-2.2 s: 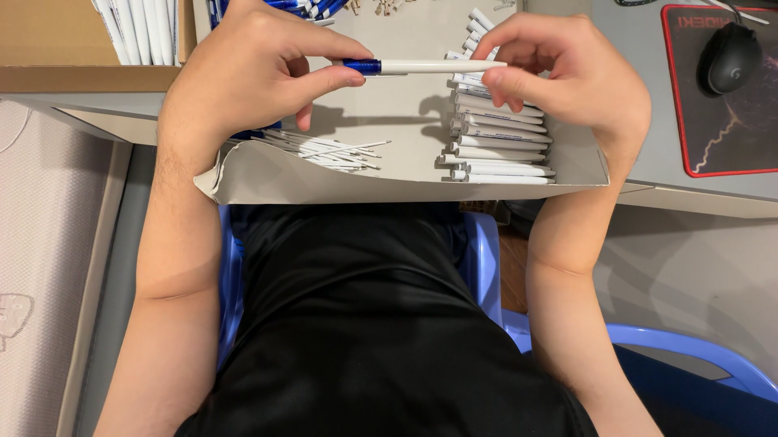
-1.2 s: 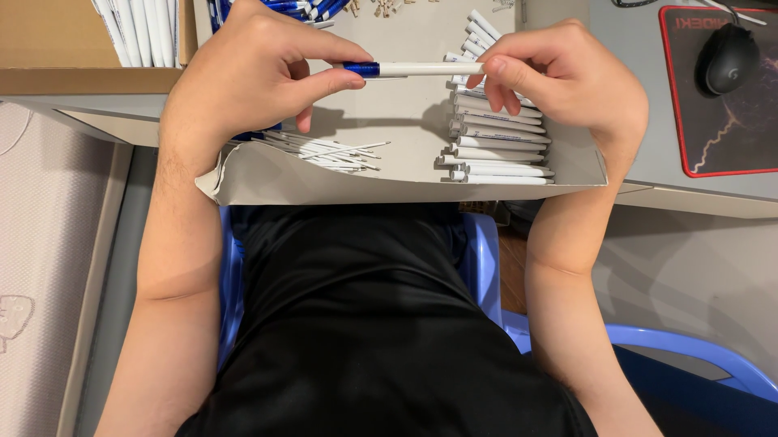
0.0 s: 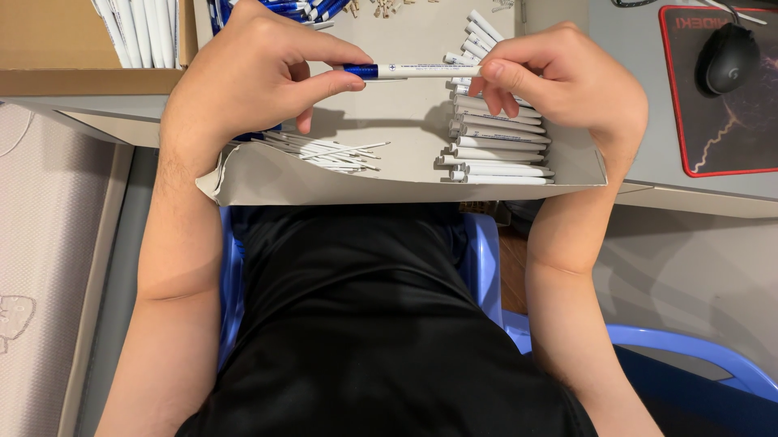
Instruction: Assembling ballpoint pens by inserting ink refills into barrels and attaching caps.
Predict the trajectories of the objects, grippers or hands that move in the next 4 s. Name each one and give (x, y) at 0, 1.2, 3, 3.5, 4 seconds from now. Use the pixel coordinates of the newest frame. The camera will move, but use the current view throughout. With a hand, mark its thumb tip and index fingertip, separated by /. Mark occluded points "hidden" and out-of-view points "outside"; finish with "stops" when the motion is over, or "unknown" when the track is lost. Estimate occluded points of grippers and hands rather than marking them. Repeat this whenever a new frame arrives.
white pen with blue cap: (423, 70) (421, 80) hidden (197, 4) hidden
right hand: (484, 66)/(497, 107) (477, 88)/(475, 97) (484, 89)/(478, 103) stops

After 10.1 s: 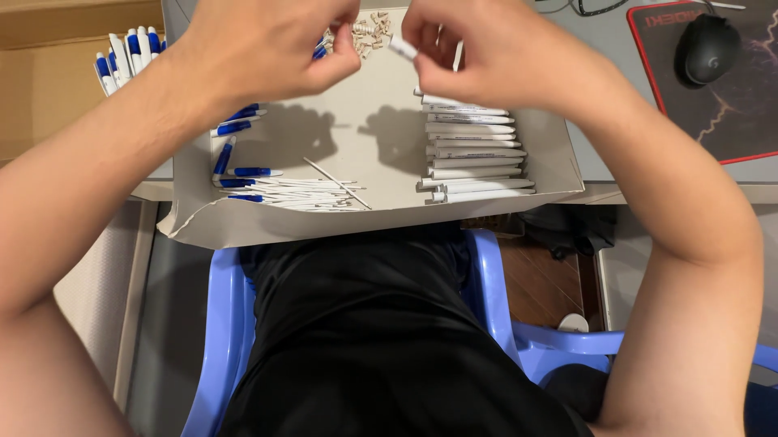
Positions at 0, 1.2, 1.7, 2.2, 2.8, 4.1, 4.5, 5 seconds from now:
white pen barrel: (419, 58) (381, 97) (377, 98) (384, 117) (382, 120) stops
small beige click part: hidden hidden hidden (354, 73) (364, 86) (373, 96) hidden hidden
right hand: (426, 62)/(420, 57) (385, 90)/(395, 73) (383, 94)/(392, 80) (389, 112)/(388, 100) (387, 117)/(386, 106) (384, 125)/(380, 116) stops

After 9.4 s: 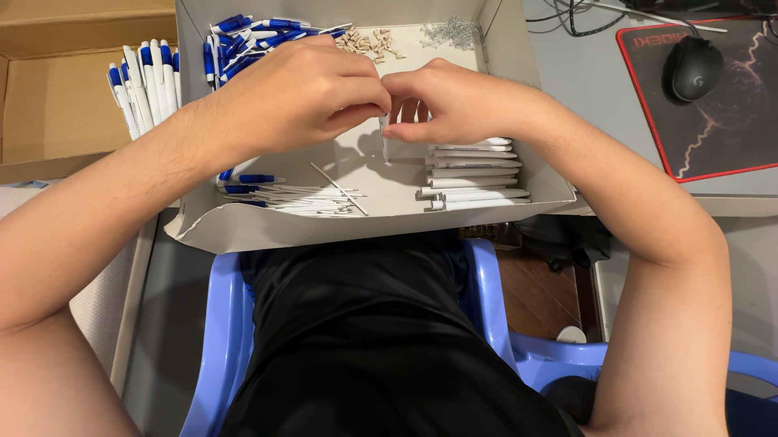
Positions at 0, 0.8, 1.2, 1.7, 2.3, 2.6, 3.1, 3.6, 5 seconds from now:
white pen barrel: (385, 134) (384, 135) (385, 133) (382, 118) (394, 107) (399, 106) (399, 107) (398, 107) (393, 129)
small beige click part: hidden (383, 113) (383, 113) (390, 89) (359, 89) (356, 98) (354, 103) hidden hidden
blue pen cap with white clip: hidden hidden hidden (259, 88) (322, 90) (329, 94) (331, 102) (337, 106) (333, 138)
left hand: (374, 100)/(376, 109) (297, 75)/(285, 73) (250, 108)/(247, 98) (249, 85)/(244, 90) (328, 93)/(321, 80) (328, 94)/(325, 84) (327, 102)/(323, 91) (338, 112)/(335, 98) (349, 147)/(346, 135)
right hand: (387, 134)/(381, 128) (388, 136)/(389, 124) (388, 136)/(390, 125) (387, 117)/(388, 105) (392, 109)/(388, 105) (394, 111)/(384, 110) (395, 110)/(382, 112) (390, 109)/(377, 111) (436, 121)/(443, 133)

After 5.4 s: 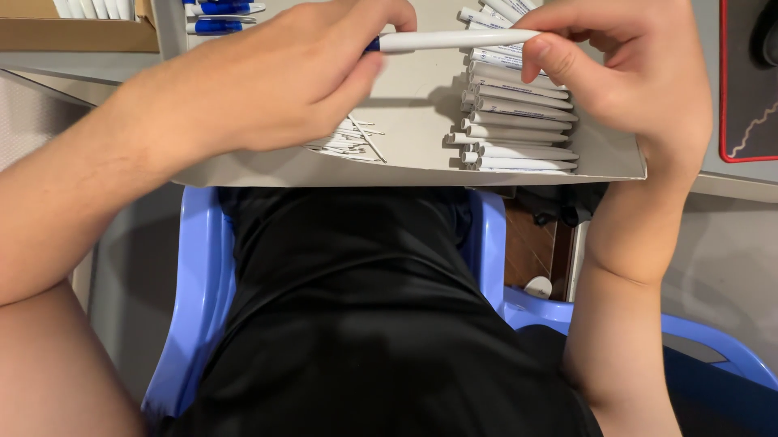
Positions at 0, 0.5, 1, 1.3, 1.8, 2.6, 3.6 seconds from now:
white pen barrel: (459, 39) (459, 41) (466, 43) (465, 33) (463, 57) (470, 65) (472, 67)
blue pen cap with white clip: (371, 44) (355, 44) (366, 52) (360, 44) (365, 57) (366, 64) (367, 66)
left hand: (370, 61)/(404, 40) (340, 55)/(355, 39) (358, 63)/(350, 83) (346, 50)/(363, 66) (354, 65)/(343, 95) (361, 70)/(362, 81) (364, 74)/(364, 85)
right hand: (529, 34)/(519, 61) (535, 33)/(525, 70) (543, 16)/(540, 70) (535, 21)/(517, 50) (516, 55)/(518, 48) (520, 68)/(513, 54) (507, 78)/(506, 57)

